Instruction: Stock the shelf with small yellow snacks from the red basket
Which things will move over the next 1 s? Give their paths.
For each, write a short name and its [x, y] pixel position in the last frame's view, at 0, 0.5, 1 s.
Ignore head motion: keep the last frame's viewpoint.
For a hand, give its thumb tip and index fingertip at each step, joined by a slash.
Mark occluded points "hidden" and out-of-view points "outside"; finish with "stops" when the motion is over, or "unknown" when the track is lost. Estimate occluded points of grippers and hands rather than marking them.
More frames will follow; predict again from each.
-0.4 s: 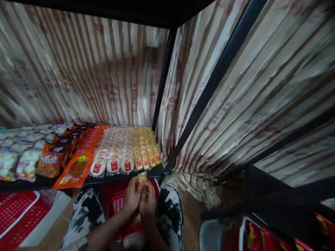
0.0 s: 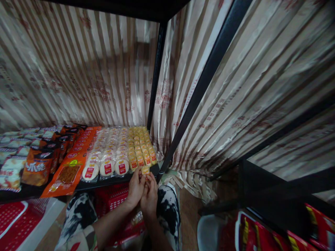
small yellow snack pack: [146, 170] [147, 165] [152, 163]
left hand: [143, 175]/[142, 168] [145, 169]/[144, 164] [149, 167]/[150, 166]
right hand: [147, 184]/[146, 176] [145, 186]/[148, 171] [147, 184]/[153, 169]

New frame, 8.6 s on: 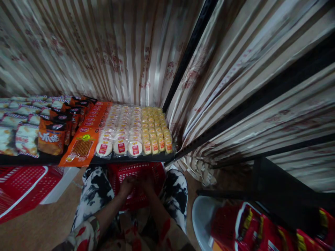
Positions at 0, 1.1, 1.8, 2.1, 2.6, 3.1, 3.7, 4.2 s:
small yellow snack pack: hidden [140, 178] [145, 177] [146, 175] [147, 176] [154, 168] [165, 151] [166, 149]
left hand: [134, 182]/[134, 180] [134, 181]/[132, 171] [139, 187]/[141, 180] [138, 186]/[144, 180] [137, 182]/[145, 177] [151, 168]/[155, 168] [162, 155]/[166, 145] [164, 150]/[168, 142]
right hand: [139, 172]/[140, 173] [145, 177]/[147, 171] [149, 175]/[152, 169] [152, 172]/[150, 169] [154, 172]/[152, 169] unknown

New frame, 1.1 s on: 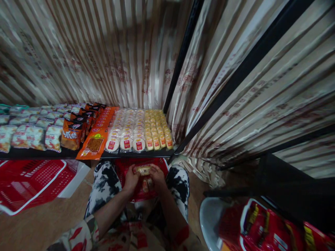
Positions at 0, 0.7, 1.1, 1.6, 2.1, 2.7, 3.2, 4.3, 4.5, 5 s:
small yellow snack pack: [143, 170] [148, 168] [148, 166] [149, 167] [156, 160] [165, 145] [166, 144] [164, 140] stops
left hand: [138, 173]/[137, 166] [143, 177]/[145, 171] [142, 176]/[147, 171] [141, 171]/[147, 167] [153, 160]/[157, 160] [163, 149]/[166, 140] [164, 145]/[168, 138] [170, 157]/[177, 148] [164, 156]/[171, 150] [161, 155]/[167, 149]
right hand: [148, 169]/[150, 166] [152, 167]/[154, 163] [154, 164]/[153, 162] [156, 164]/[154, 163] unknown

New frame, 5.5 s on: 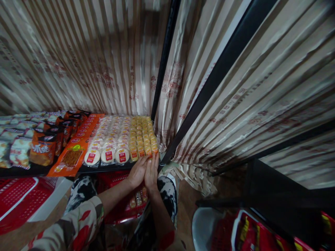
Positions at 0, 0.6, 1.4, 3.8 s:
left hand: [149, 166]/[155, 159] [148, 165]/[154, 160] [148, 166]/[152, 160] [123, 191]/[129, 186]
right hand: [150, 161]/[154, 153] [150, 160]/[153, 152] [152, 161]/[154, 153] [127, 185]/[124, 184]

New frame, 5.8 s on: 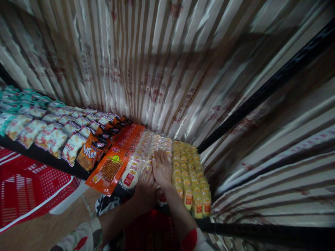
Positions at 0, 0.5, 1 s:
left hand: [162, 190]/[163, 178] [167, 193]/[167, 176] [194, 206]/[195, 189]
right hand: [155, 160]/[156, 153] [171, 161]/[172, 154] [201, 190]/[202, 181]

